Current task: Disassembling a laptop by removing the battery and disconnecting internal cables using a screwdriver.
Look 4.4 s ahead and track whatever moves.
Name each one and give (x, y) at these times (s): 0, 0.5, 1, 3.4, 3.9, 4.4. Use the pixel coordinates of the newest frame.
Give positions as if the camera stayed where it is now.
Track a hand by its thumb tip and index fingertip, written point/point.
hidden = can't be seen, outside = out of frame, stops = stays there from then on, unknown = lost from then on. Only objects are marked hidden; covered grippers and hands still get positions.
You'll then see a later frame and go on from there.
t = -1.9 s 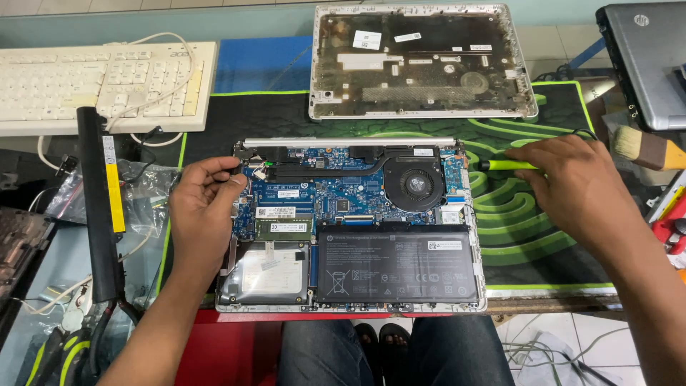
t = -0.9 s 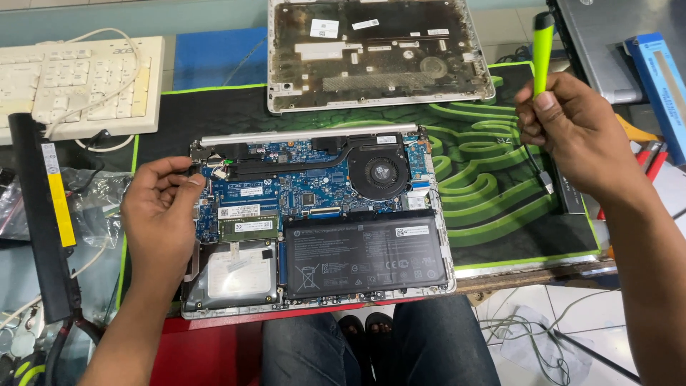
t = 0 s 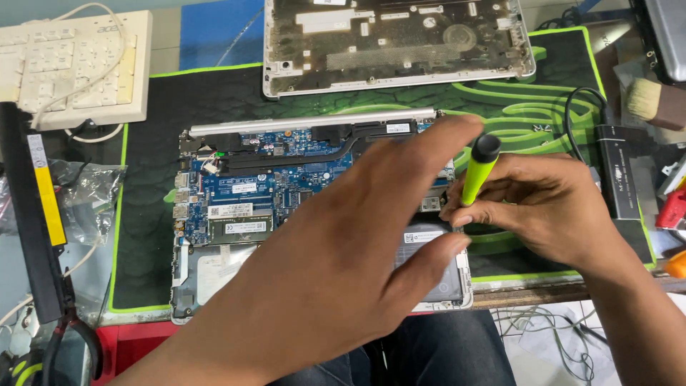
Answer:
lime green screwdriver: (473, 188) hidden hidden hidden hidden (546, 190)
left hand: (452, 240)/(470, 137) (463, 186)/(522, 174) (409, 209)/(418, 161) (534, 183)/(576, 139) (464, 167)/(446, 164) (478, 169)/(492, 169)
right hand: (462, 223)/(459, 197) (498, 199)/(517, 214) (553, 185)/(582, 201) unknown

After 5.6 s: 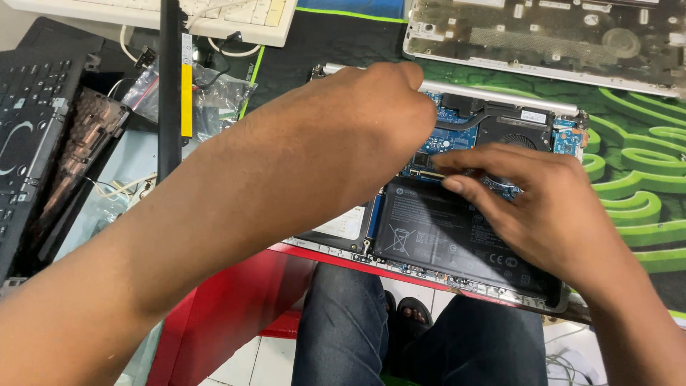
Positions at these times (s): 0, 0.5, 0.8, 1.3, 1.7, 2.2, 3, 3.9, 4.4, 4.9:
lime green screwdriver: hidden hidden hidden hidden hidden hidden hidden (276, 117) (294, 149) (333, 193)
left hand: (351, 151)/(378, 157) (371, 151)/(397, 152) (392, 151)/(410, 151) (423, 136)/(429, 141) (440, 138)/(455, 135) (436, 131)/(476, 85) (473, 133)/(470, 137) (284, 128)/(275, 136) (318, 154)/(292, 193) (353, 198)/(325, 220)
right hand: (449, 183)/(444, 164) (417, 160)/(440, 172) (419, 161)/(445, 171) (421, 154)/(455, 176) (410, 163)/(430, 177) (407, 175)/(437, 175) (442, 154)/(424, 109) outside/(684, 166) (672, 186)/(667, 182) (593, 247)/(591, 241)

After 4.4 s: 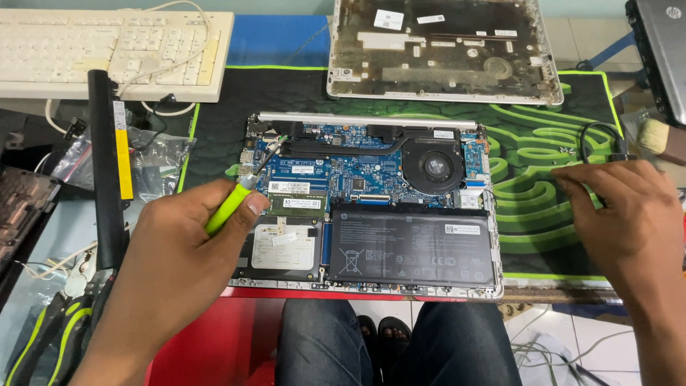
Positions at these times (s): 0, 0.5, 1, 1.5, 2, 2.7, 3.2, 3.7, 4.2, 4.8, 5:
lime green screwdriver: (236, 199) (281, 234) (293, 267) hidden hidden hidden hidden hidden hidden hidden (322, 283)
left hand: (260, 201)/(240, 241) (300, 235)/(277, 261) (272, 289)/(271, 284) (317, 296)/(319, 311) (332, 299)/(333, 309) (336, 304)/(338, 327) (337, 302)/(331, 321) (332, 255)/(341, 222) (361, 280)/(409, 233) (314, 295)/(360, 279) (311, 290)/(338, 273)
right hand: (563, 176)/(558, 174) (515, 239)/(512, 233) (463, 283)/(463, 266) (358, 281)/(352, 284) (359, 271)/(373, 293) (376, 269)/(374, 289) (366, 282)/(386, 283) (378, 273)/(404, 274) (381, 265)/(389, 250) (341, 285)/(346, 289) (324, 294)/(325, 288)

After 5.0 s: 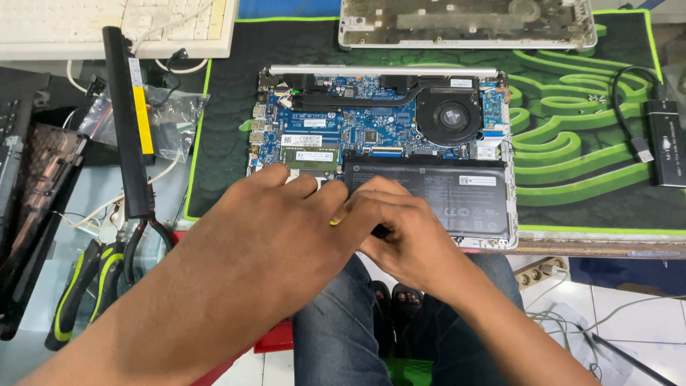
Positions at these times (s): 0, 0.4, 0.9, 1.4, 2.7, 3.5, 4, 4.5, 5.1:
lime green screwdriver: (336, 222) (333, 226) (321, 233) (336, 242) (315, 204) (334, 195) (328, 194) (329, 192) (385, 152)
left hand: (325, 229)/(351, 213) (303, 223)/(300, 238) (322, 241)/(325, 209) (367, 238)/(344, 194) (347, 206)/(347, 196) (355, 193)/(344, 209) (350, 192)/(340, 207) (353, 192)/(336, 219) (352, 161)/(361, 160)
right hand: (338, 235)/(339, 229) (358, 235)/(361, 226) (574, 146)/(572, 137) (583, 136)/(590, 125) (483, 231)/(520, 187) (484, 228)/(527, 187) (480, 230)/(512, 186) (481, 231)/(514, 184) (490, 221)/(508, 181)

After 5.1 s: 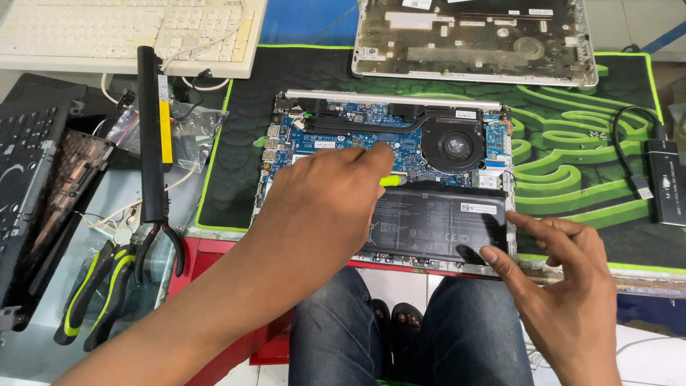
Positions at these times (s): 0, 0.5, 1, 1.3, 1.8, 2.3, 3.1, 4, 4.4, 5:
lime green screwdriver: (389, 181) hidden hidden hidden hidden hidden hidden (311, 218) (347, 252) (365, 225)
flat black laptop battery: (431, 223) (438, 228) (438, 228) (438, 228) (438, 228) (438, 228) (438, 228) (438, 228) (438, 228) (456, 232)
left hand: (357, 188)/(366, 187) (390, 172)/(402, 168) (419, 161)/(433, 157) (439, 164)/(451, 147) (465, 163)/(465, 142) (454, 153)/(466, 137) (412, 154)/(435, 143) (327, 222)/(315, 237) (364, 259)/(344, 216) (395, 225)/(357, 257)
right hand: (490, 252)/(509, 215) (428, 175)/(427, 174) (432, 168)/(447, 183) (456, 171)/(475, 185) (439, 163)/(461, 178) (438, 160)/(463, 175) (410, 189)/(427, 176) (604, 155)/(596, 148) (517, 238)/(525, 205) (521, 241)/(527, 207)

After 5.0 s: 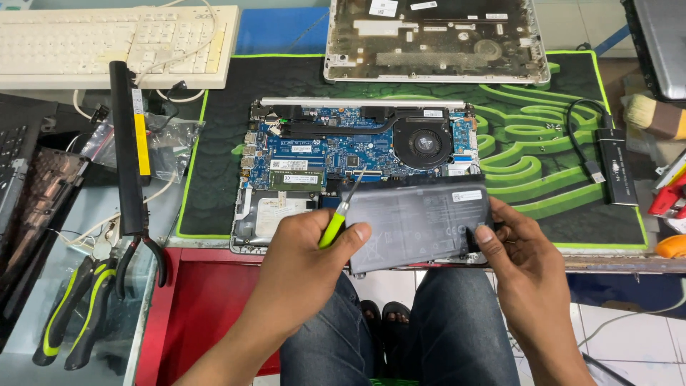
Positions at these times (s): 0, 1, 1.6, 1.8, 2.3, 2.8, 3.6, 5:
lime green screwdriver: (334, 225) (205, 116) (232, 151) (231, 152) (234, 150) (192, 125) (237, 165) (229, 165)
flat black laptop battery: (414, 225) (514, 38) (475, 43) (453, 41) stops
opened silver laptop with blue motherboard: (361, 177) (361, 177) (361, 177) (361, 177) (365, 175) (381, 182) (377, 178) (377, 178)
left hand: (363, 224)/(328, 256) (233, 110)/(241, 121) (251, 149)/(242, 164) (250, 149)/(234, 175) (262, 153)/(219, 178) (196, 141)/(196, 142) (235, 178)/(220, 195) (239, 183)/(226, 196)
right hand: (483, 232)/(487, 200) (565, 34)/(569, 42) (515, 47)/(541, 69) (475, 40)/(487, 41) (380, 102)/(398, 97) (375, 102)/(393, 98) (374, 99)/(389, 99) (376, 112)/(382, 104)

